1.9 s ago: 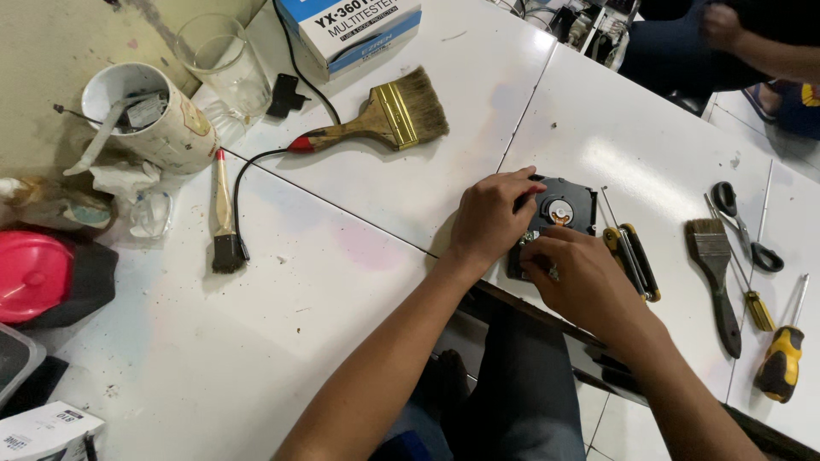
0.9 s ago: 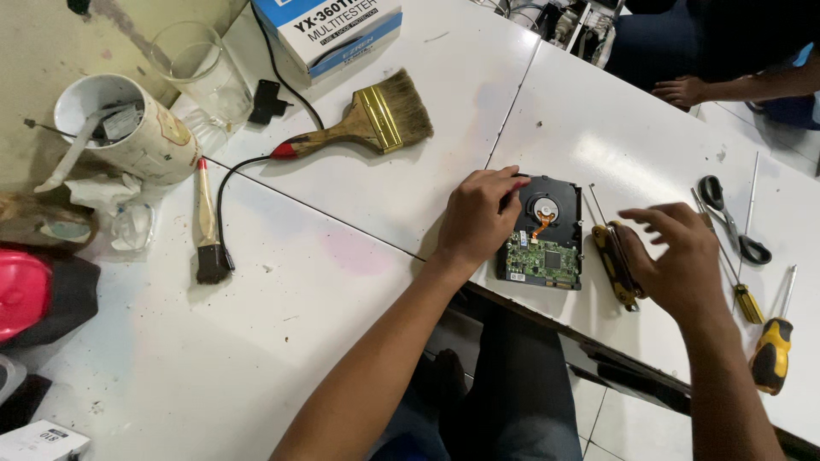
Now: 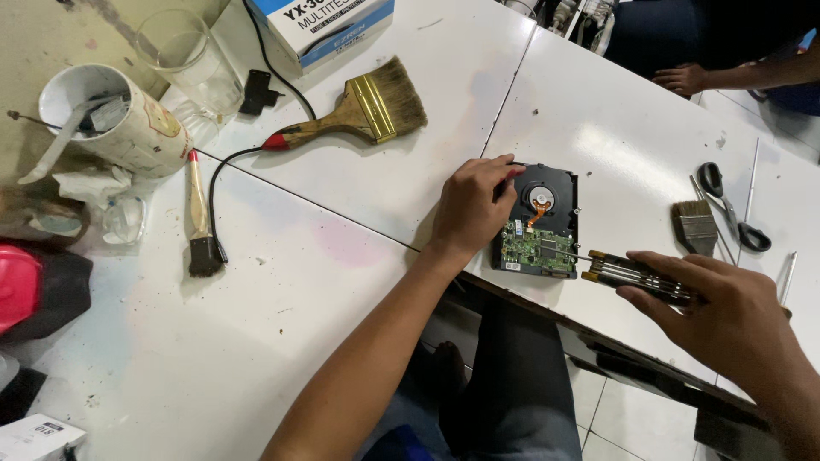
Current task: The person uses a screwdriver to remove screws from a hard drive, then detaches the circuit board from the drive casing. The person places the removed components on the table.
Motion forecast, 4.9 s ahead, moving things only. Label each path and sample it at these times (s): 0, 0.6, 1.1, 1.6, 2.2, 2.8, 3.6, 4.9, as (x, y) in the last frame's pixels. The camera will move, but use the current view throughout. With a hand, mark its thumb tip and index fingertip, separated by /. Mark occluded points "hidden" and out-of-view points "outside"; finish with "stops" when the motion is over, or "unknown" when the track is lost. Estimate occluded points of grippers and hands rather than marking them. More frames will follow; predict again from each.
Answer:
yellow and black folding screwdriver set: (637, 277) (634, 269) (582, 239) (575, 247) (588, 219) (594, 223) (574, 230) (593, 250)
right hand: (627, 294)/(633, 255) (619, 290)/(618, 246) (619, 247)/(548, 242) (573, 256)/(542, 236) (587, 193)/(619, 207) (583, 187)/(629, 182) (564, 234)/(576, 224) (580, 251)/(594, 205)

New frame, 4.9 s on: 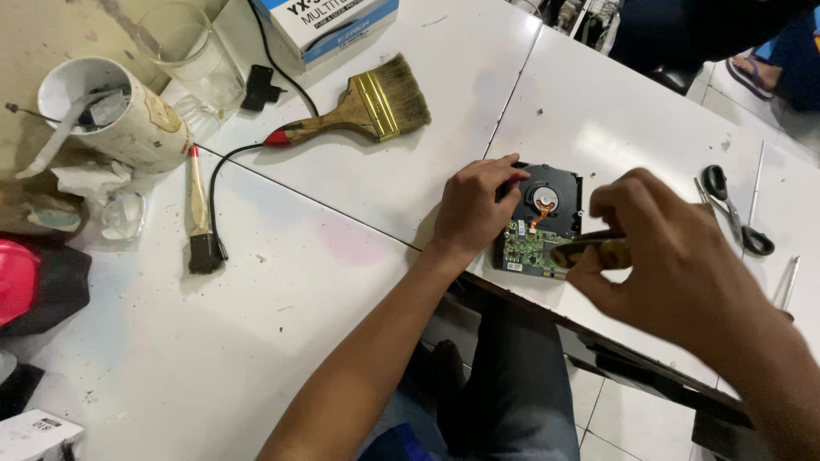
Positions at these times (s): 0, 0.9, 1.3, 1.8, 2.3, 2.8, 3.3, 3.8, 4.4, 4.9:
yellow and black folding screwdriver set: (597, 254) (592, 227) (593, 221) (613, 226) (574, 218) (557, 224) (605, 207) (620, 204) (657, 197) (656, 245)
right hand: (582, 253)/(598, 208) (592, 173)/(631, 200) (621, 164)/(627, 136) (556, 204)/(603, 184) (552, 202)/(542, 183) (602, 219)/(556, 194) (598, 215)/(617, 168) (605, 190)/(644, 157) (696, 218)/(694, 175) (660, 277)/(702, 261)

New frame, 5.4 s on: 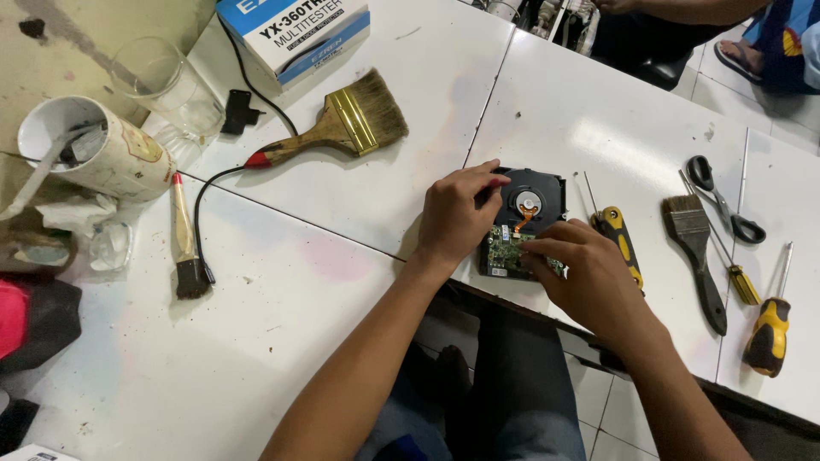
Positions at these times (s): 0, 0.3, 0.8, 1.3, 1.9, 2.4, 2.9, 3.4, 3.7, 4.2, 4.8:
yellow and black folding screwdriver set: (619, 243) (619, 243) (619, 243) (638, 247) (658, 301) (656, 285) (607, 247) (586, 250) (577, 246) (596, 247) (596, 243)
right hand: (530, 257)/(519, 249) (524, 261)/(516, 255) (597, 228)/(590, 224) (637, 272)/(652, 241) (687, 314)/(683, 283) (689, 296)/(675, 263) (603, 230)/(664, 260) (605, 238)/(616, 211) (606, 204)/(640, 227) (597, 235)/(610, 198) (650, 196)/(629, 201)

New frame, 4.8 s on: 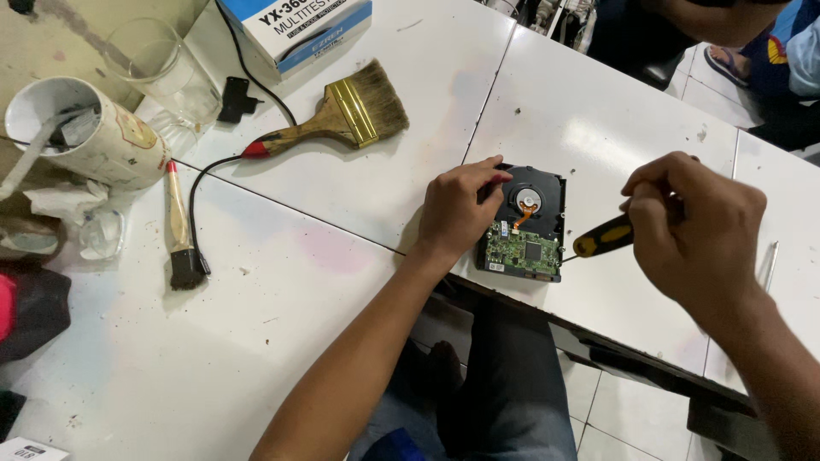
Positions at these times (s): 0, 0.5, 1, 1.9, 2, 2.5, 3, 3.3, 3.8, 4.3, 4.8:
yellow and black folding screwdriver set: (618, 232) (616, 224) (633, 234) (629, 236) (631, 245) (641, 239) (639, 247) (626, 240) (623, 233) (623, 245) (626, 237)
left hand: (495, 185)/(508, 179) (497, 187)/(508, 178) (498, 186)/(509, 179) (496, 187)/(510, 179) (497, 187)/(510, 178) (497, 185)/(511, 178) (496, 185)/(511, 179) (494, 187)/(509, 180) (478, 180)/(498, 174) stops
right hand: (651, 193)/(630, 198) (626, 173)/(648, 192) (645, 177)/(662, 168) (624, 203)/(620, 199) (617, 251)/(600, 214) (649, 202)/(673, 224) (623, 252)/(623, 232) (613, 236)/(610, 216) (625, 210)/(614, 200) (579, 265)/(598, 238) (610, 228)/(608, 218)

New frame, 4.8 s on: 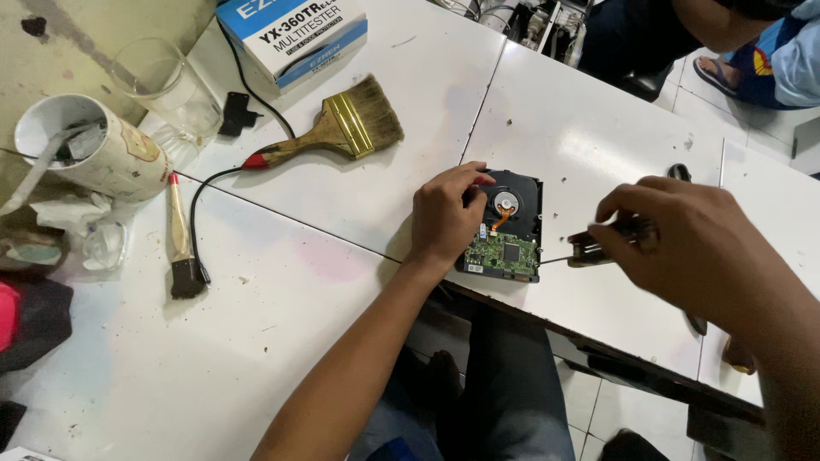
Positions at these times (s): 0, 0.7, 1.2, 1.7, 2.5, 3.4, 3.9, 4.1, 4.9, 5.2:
yellow and black folding screwdriver set: (612, 242) (571, 240) (612, 251) (612, 253) (646, 269) (629, 251) (596, 218) stops
right hand: (597, 233)/(596, 224) (595, 183)/(577, 175) (621, 224)/(638, 232) (596, 245)/(614, 228) (653, 257)/(656, 262) (611, 265)/(628, 247) (504, 229)/(487, 230) (492, 230)/(481, 231) (493, 230)/(489, 236) (501, 228)/(496, 233)

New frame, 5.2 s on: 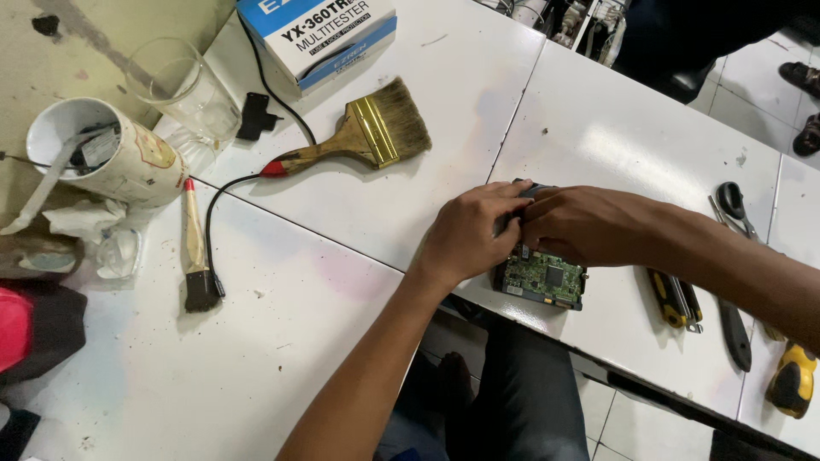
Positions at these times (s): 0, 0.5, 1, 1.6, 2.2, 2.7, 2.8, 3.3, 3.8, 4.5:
left hand: (522, 219)/(535, 201) (522, 237)/(535, 205) (533, 276)/(543, 201) (533, 272)/(546, 201) (531, 271)/(539, 200) (536, 322)/(544, 200) (526, 324)/(544, 197) (514, 311)/(544, 201) (517, 301)/(544, 203) (512, 297)/(545, 209)
right hand: (535, 249)/(528, 253) (540, 249)/(525, 256) (548, 248)/(534, 253) (542, 251)/(535, 243) (567, 241)/(552, 236) (548, 271)/(543, 253) (548, 263)/(542, 251) (554, 258)/(548, 249) (545, 264)/(550, 250) (553, 260)/(549, 247)

